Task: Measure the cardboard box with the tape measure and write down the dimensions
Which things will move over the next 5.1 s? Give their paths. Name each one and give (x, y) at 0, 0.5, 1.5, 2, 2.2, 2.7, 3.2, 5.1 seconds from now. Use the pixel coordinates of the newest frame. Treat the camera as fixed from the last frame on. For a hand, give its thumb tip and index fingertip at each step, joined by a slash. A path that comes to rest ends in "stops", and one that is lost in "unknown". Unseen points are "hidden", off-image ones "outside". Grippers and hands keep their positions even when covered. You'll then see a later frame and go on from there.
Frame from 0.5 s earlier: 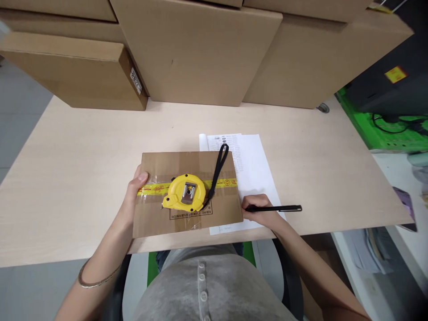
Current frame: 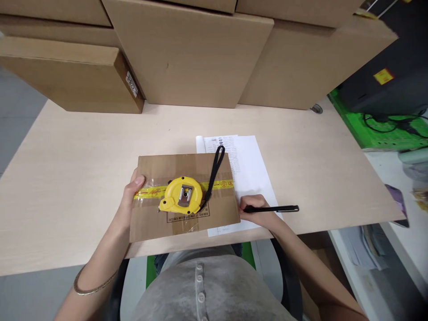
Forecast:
yellow tape measure: (182, 195) (182, 195) (182, 195) (182, 195) (182, 195) (182, 195) (145, 188) (245, 172)
black pen: (272, 209) (275, 209) (274, 206) (265, 188) (248, 176) (247, 188) (244, 208) (244, 208)
right hand: (236, 209)/(248, 215) (237, 209)/(250, 216) (237, 208)/(252, 214) (238, 197)/(253, 207) (244, 187)/(255, 200) (192, 202)/(195, 170) (138, 202)/(130, 186) (234, 168)/(245, 170)

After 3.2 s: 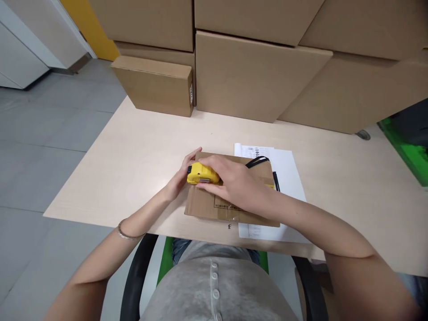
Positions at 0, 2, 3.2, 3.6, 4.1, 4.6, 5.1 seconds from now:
small SF cardboard box with yellow tape: (231, 191) hidden (238, 183) (239, 176) (238, 177) (239, 176) (239, 182)
yellow tape measure: (203, 174) (292, 178) (239, 165) (324, 177) (322, 180) (324, 182) (215, 161)
right hand: (198, 183)/(195, 169) (284, 171)/(290, 178) (231, 180)/(223, 157) (311, 187)/(310, 168) (309, 189)/(306, 171) (313, 191)/(310, 172) (218, 175)/(226, 164)

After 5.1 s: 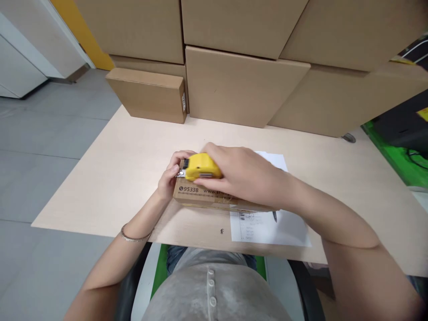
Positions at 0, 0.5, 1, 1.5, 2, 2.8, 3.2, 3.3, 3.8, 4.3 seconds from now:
yellow tape measure: (203, 167) (318, 175) (282, 134) (245, 138) (237, 150) (238, 151) (262, 135) (263, 138) (270, 161) (228, 181)
left hand: (178, 166)/(188, 162) (174, 166)/(190, 149) (201, 236)/(186, 160) (166, 188)/(192, 156) (206, 153)/(215, 150) (205, 152)/(218, 146) (203, 258)/(208, 196) (203, 236)/(195, 193) (191, 173)/(190, 159) (193, 168)/(208, 171)
right hand: (205, 180)/(213, 169) (299, 169)/(298, 172) (273, 128)/(285, 142) (232, 148)/(235, 135) (228, 164)/(231, 151) (229, 164)/(235, 153) (253, 131)/(255, 135) (261, 128)/(261, 137) (261, 157)/(264, 161) (219, 175)/(228, 171)

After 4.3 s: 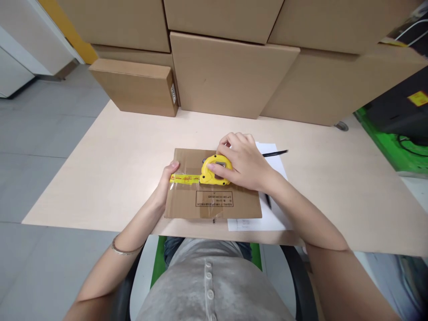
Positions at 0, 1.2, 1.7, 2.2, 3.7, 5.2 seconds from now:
black pen: (268, 200) (299, 217) (293, 214) (294, 213) (297, 216) (273, 181)
right hand: (206, 164)/(217, 162) (257, 209)/(268, 213) (256, 210)/(268, 218) (256, 211)/(268, 219) (260, 211)/(271, 219) (273, 182)/(279, 194)

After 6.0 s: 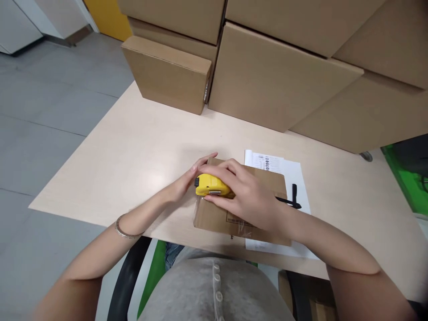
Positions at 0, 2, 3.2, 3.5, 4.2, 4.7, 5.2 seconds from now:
small SF cardboard box with yellow tape: (242, 203) (241, 197) (256, 190) (260, 185) (259, 187) (258, 185) (271, 203)
yellow tape measure: (213, 185) (323, 193) (247, 175) (350, 200) (259, 173) (372, 215) (320, 150)
left hand: (198, 164)/(219, 158) (193, 156)/(213, 157) (206, 167)/(215, 161) (211, 168)/(215, 162) (205, 164)/(215, 160) (198, 177)/(210, 146) (257, 266)/(274, 206)
right hand: (210, 193)/(198, 171) (312, 189)/(308, 189) (236, 192)/(226, 166) (330, 208)/(341, 186) (249, 189)/(249, 168) (355, 205)/(343, 207) (318, 139)/(312, 154)

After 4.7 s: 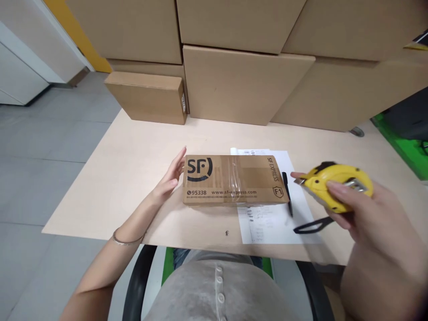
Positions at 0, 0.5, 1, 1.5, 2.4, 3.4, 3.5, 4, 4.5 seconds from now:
small SF cardboard box with yellow tape: (235, 179) (240, 192) (240, 196) (238, 195) (240, 195) (234, 191) (234, 189) (228, 188) (227, 188)
yellow tape measure: (336, 187) (278, 137) (256, 144) (251, 152) (232, 157) (266, 172) (256, 176) (247, 178) (247, 178)
black pen: (288, 193) (288, 193) (288, 193) (288, 193) (288, 193) (288, 193) (288, 193) (291, 193) (297, 190)
left hand: (178, 181)/(189, 152) (240, 253)/(237, 194) (191, 172)/(208, 148) (218, 178)/(224, 145) (220, 173)/(212, 130) (187, 171)/(201, 160) (191, 170)/(202, 161) (195, 174)/(198, 164) (195, 174)/(199, 162)
right hand: (319, 181)/(313, 185) (272, 128)/(275, 142) (238, 156)/(250, 141) (239, 166)/(242, 151) (221, 168)/(225, 151) (261, 167)/(255, 159) (251, 170)/(249, 166) (282, 186)/(292, 199) (294, 184)/(295, 201)

